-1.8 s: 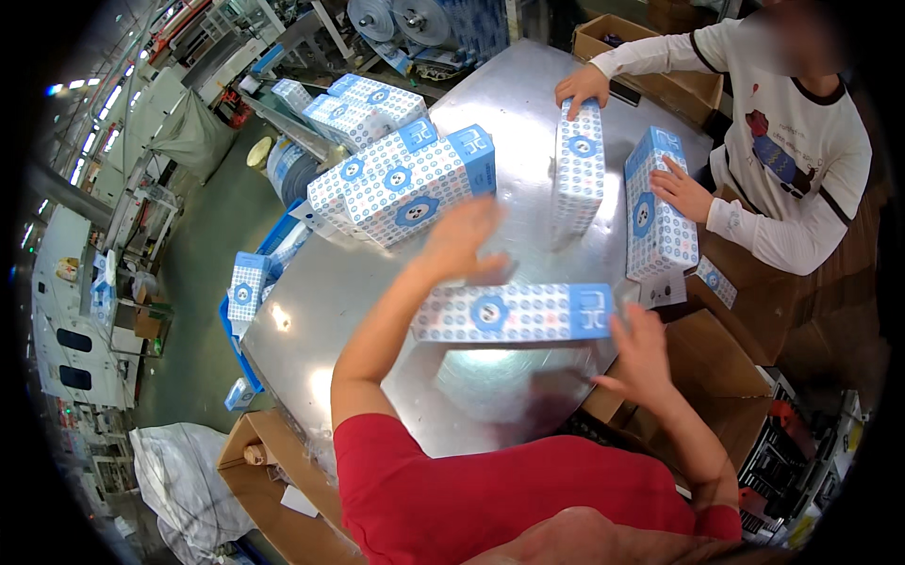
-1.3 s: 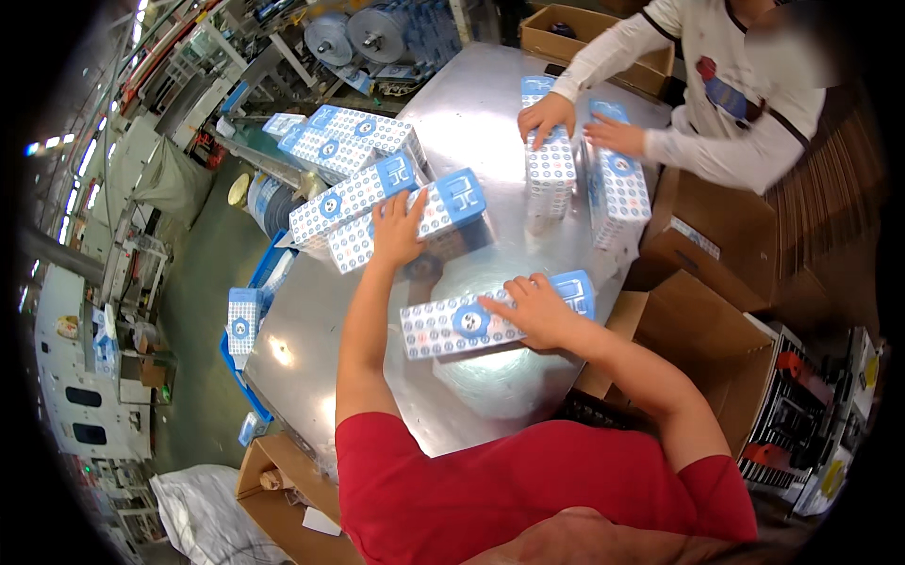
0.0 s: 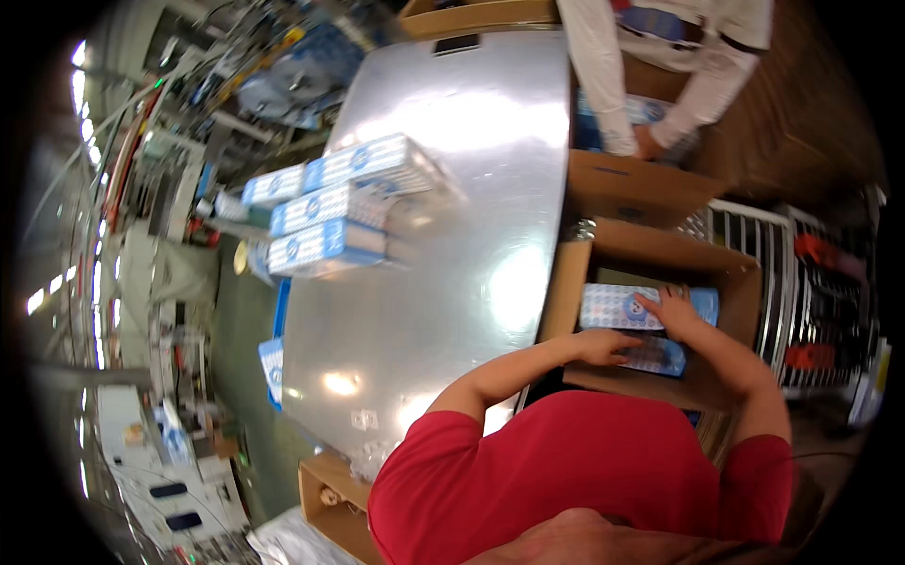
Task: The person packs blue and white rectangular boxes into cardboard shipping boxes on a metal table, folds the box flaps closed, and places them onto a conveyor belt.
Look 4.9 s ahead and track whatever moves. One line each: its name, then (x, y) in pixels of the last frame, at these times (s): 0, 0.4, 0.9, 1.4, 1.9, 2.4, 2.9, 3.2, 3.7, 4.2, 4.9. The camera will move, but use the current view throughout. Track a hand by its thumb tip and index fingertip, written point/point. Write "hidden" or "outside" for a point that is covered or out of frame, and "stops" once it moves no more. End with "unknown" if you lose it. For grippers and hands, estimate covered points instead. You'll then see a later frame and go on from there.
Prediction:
blue and white tissue pack: (648, 307) (627, 302) (629, 308) (629, 308) (629, 308) hidden hidden hidden hidden hidden hidden
blue and white tissue pack: (643, 353) (618, 355) (618, 355) (618, 355) (618, 355) (618, 355) hidden hidden hidden hidden hidden
blue and white tissue pack: (328, 210) (303, 216) (407, 272) (445, 343) (784, 311) (687, 312) (628, 302) (626, 289) stops
blue and white tissue pack: (325, 247) (325, 247) (325, 247) (399, 264) (537, 241) (586, 302) (624, 356) stops
clear plastic adhesive hook: hidden hidden hidden hidden hidden hidden hidden hidden (380, 443) (401, 404) (496, 348)
clear plastic adhesive hook: hidden hidden hidden hidden hidden hidden hidden hidden (380, 443) (401, 404) (518, 353)
left hand: (622, 360)/(630, 350) (364, 219)/(357, 201) (400, 277)/(414, 263) (415, 279)/(408, 222) (492, 314)/(481, 250) (612, 366)/(620, 346) (483, 353)/(466, 339) (425, 444)/(388, 457) (396, 450)/(383, 441) (384, 407)/(374, 385) (493, 351)/(490, 343)
right hand: (666, 324)/(637, 296) (613, 320)/(608, 302) (496, 257)/(460, 267) (494, 354)/(439, 360) (802, 349)/(784, 318) (700, 385)/(734, 332) (620, 320)/(599, 292) (621, 326)/(607, 282) (635, 311)/(633, 297) (501, 359)/(479, 345) (503, 338)/(508, 340)

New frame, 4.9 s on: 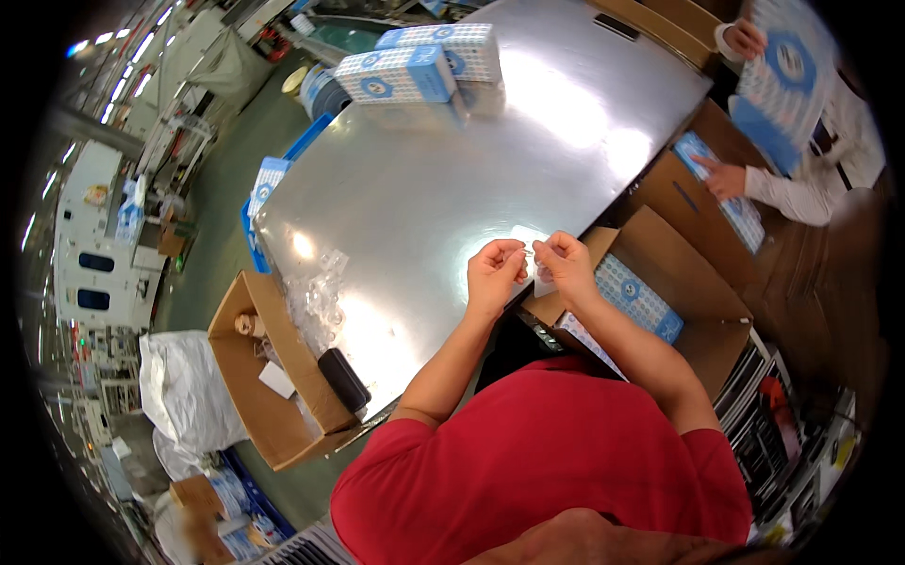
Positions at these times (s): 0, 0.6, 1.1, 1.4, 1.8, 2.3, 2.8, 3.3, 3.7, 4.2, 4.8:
blue and white tissue pack: (445, 49) (445, 49) (445, 49) (445, 49) (445, 49) (445, 49) (445, 49) (445, 49) (445, 49) (579, 180) (558, 256)
blue and white tissue pack: hidden hidden (511, 12) (511, 12) (511, 12) (511, 12) (511, 12) (511, 12) (511, 12) (437, 21) (476, 93)
clear plastic adhesive hook: (523, 251) (583, 245) (557, 282) (546, 288) (574, 286) (489, 261) (295, 281) hidden hidden hidden hidden
clear plastic adhesive hook: (539, 268) (614, 279) (597, 281) (604, 286) (613, 292) (625, 285) (625, 286) (621, 283) (610, 291) hidden hidden
left hand: (519, 251)/(521, 244) (572, 240)/(576, 231) (548, 277)/(550, 269) (539, 284)/(540, 274) (568, 282)/(570, 271) (487, 255)/(484, 243) (294, 279)/(292, 277) (510, 260)/(503, 233) (486, 143)/(479, 110) (481, 88)/(472, 84) (477, 161)/(480, 153)
right hand: (536, 245)/(536, 252) (614, 271)/(611, 268) (598, 292)/(594, 284) (619, 303)/(619, 285) (611, 290)/(611, 291) (624, 282)/(620, 286) (627, 289)/(625, 284) (626, 282)/(624, 280) (614, 297)/(613, 285) (573, 172)/(604, 127) (554, 246)/(522, 201)

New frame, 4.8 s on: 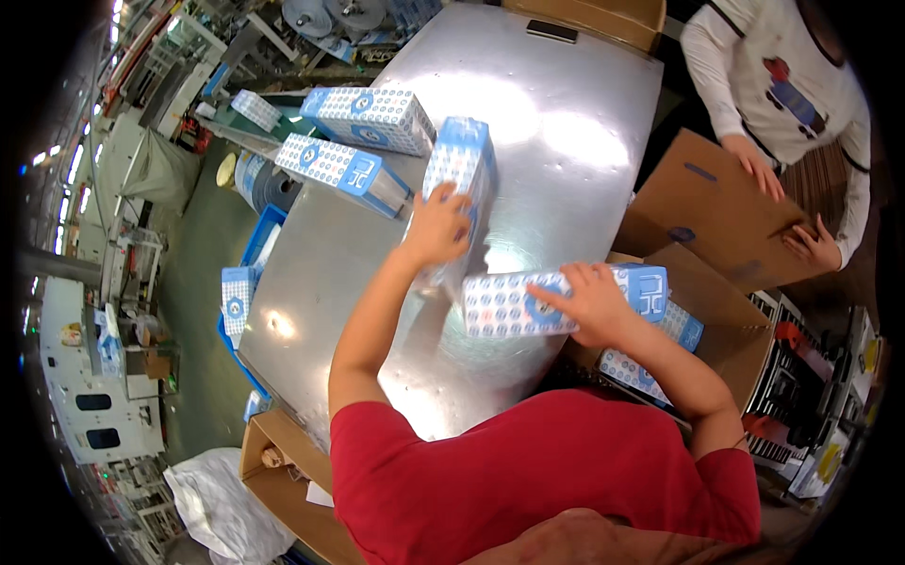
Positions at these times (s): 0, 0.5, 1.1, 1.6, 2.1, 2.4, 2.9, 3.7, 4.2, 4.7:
blue and white tissue pack: (563, 301) (787, 371) (813, 382) (713, 319) (705, 318) (751, 344) (817, 359) (745, 284) (738, 306) (523, 528)
blue and white tissue pack: (455, 191) (540, 266) (705, 358) (643, 385) stops
left hand: (460, 243)/(460, 233) (470, 260)/(483, 219) (667, 357)/(684, 334) (650, 333)/(665, 304) (631, 366)/(652, 348) (635, 360)/(647, 346) (742, 370)/(762, 304) (611, 350)/(607, 304) (691, 384)/(705, 293) (513, 506)/(553, 488)
right hand: (572, 319)/(531, 290) (742, 400)/(772, 331) (793, 413)/(789, 386) (666, 347)/(680, 314) (670, 327)/(672, 284) (703, 351)/(703, 305) (776, 359)/(767, 333) (728, 346)/(753, 282) (744, 403)/(786, 350) (703, 438)/(706, 418)

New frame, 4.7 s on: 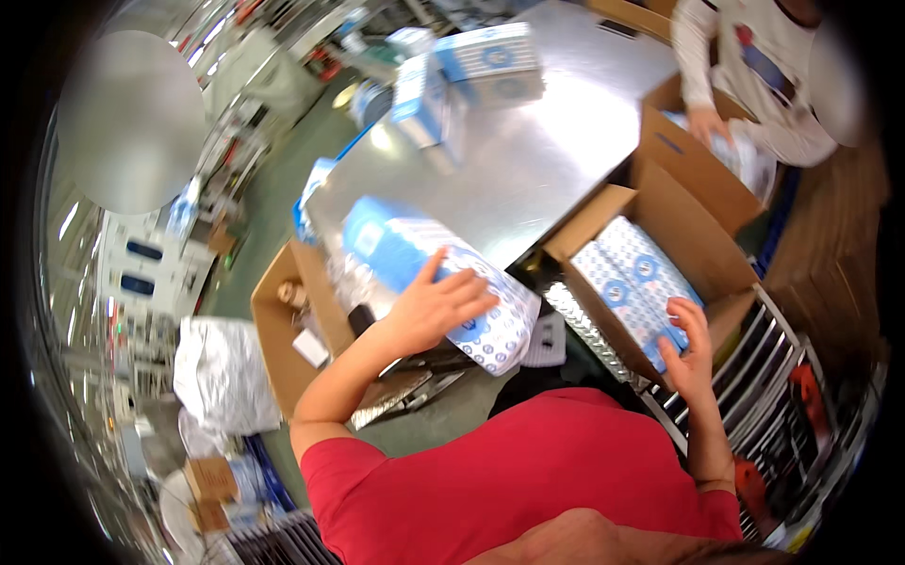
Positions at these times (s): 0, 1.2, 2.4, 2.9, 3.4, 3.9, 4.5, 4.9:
blue and white tissue pack: (441, 287) (429, 275) (434, 282) (434, 283) (422, 300) (438, 284) (444, 265) (457, 284)
left hand: (451, 311)/(489, 298) (407, 353)/(399, 348) (416, 348)/(376, 320) (409, 306)/(392, 288) (367, 288)/(368, 289) (371, 269)/(375, 268) (448, 281)/(463, 290) (415, 303)/(426, 295)
right hand: (663, 340)/(667, 306) (395, 354)/(392, 349) (413, 333)/(412, 329) (436, 268)/(431, 264) (450, 314)/(452, 304) (479, 307)/(485, 297) (483, 302)/(468, 288) (515, 310)/(497, 305)

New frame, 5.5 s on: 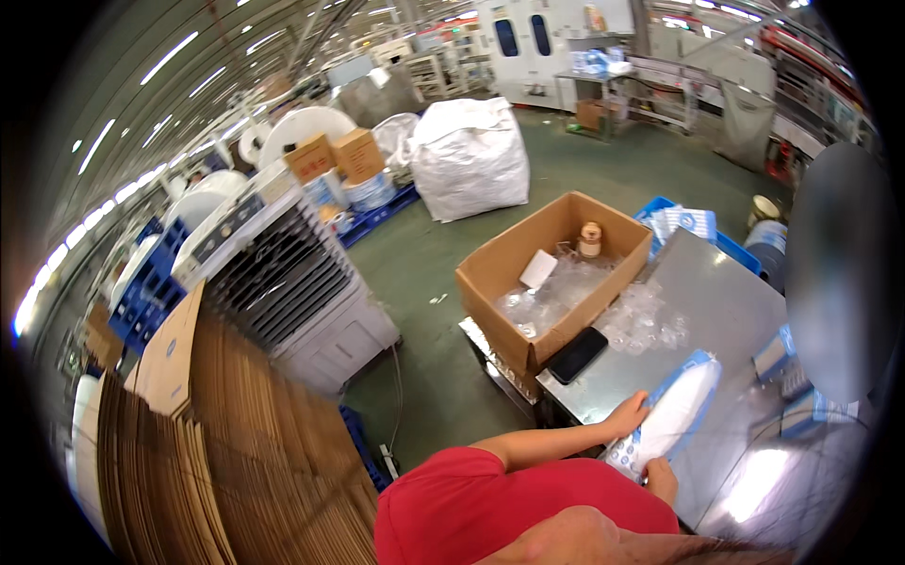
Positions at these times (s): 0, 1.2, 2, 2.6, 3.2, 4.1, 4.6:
blue and white tissue pack: (665, 414) (661, 418) (673, 407) (746, 216) hidden hidden hidden
blue and white tissue pack: hidden hidden (823, 424) (823, 424) (822, 437) (767, 491) (753, 466)
left hand: (649, 404)/(651, 400) (596, 469)/(588, 458) (684, 377)/(679, 364) (760, 391)/(768, 376) (796, 432)/(819, 408) (750, 459)/(789, 467) (742, 455)/(786, 450)
right hand: (628, 481)/(647, 474) (637, 491)/(640, 488) (677, 491)/(709, 470) (647, 532)/(660, 525) outside outside outside

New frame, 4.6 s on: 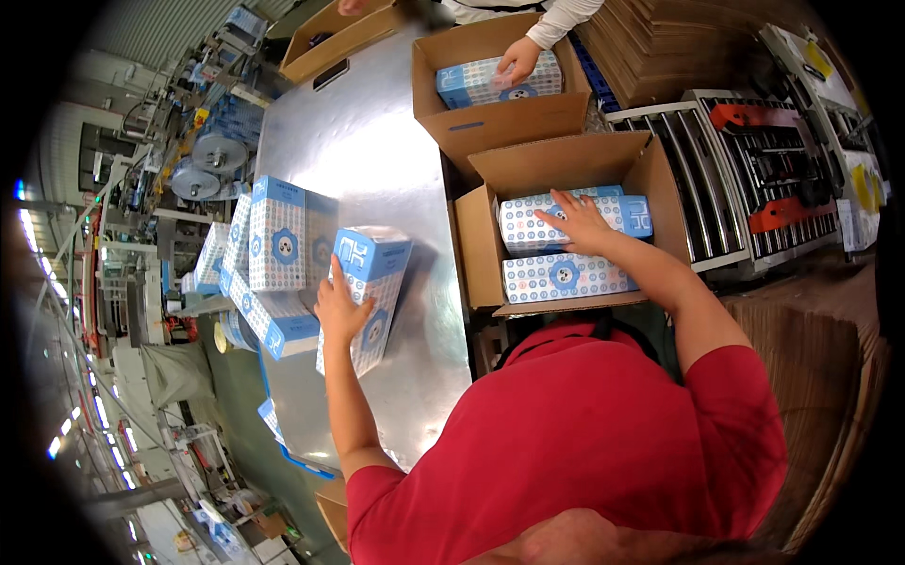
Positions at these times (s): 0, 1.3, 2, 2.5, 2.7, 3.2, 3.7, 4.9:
blue and white tissue pack: (365, 297) (380, 323) (425, 376) (426, 389) (425, 392) (394, 389) (450, 382) (427, 396)
left hand: (372, 302)/(330, 259) (423, 382)/(398, 359) (413, 399)/(406, 379) (413, 408)/(417, 406) (412, 409)/(416, 406) (410, 428)/(363, 404) (431, 346)/(424, 345) (422, 363)/(423, 360)
right hand: (563, 246)/(537, 216) (434, 318)/(390, 313) (418, 370)/(408, 357) (411, 378)/(417, 370) (411, 376)/(417, 369) (404, 336)/(404, 339) (433, 317)/(432, 310) (428, 330)/(427, 334)

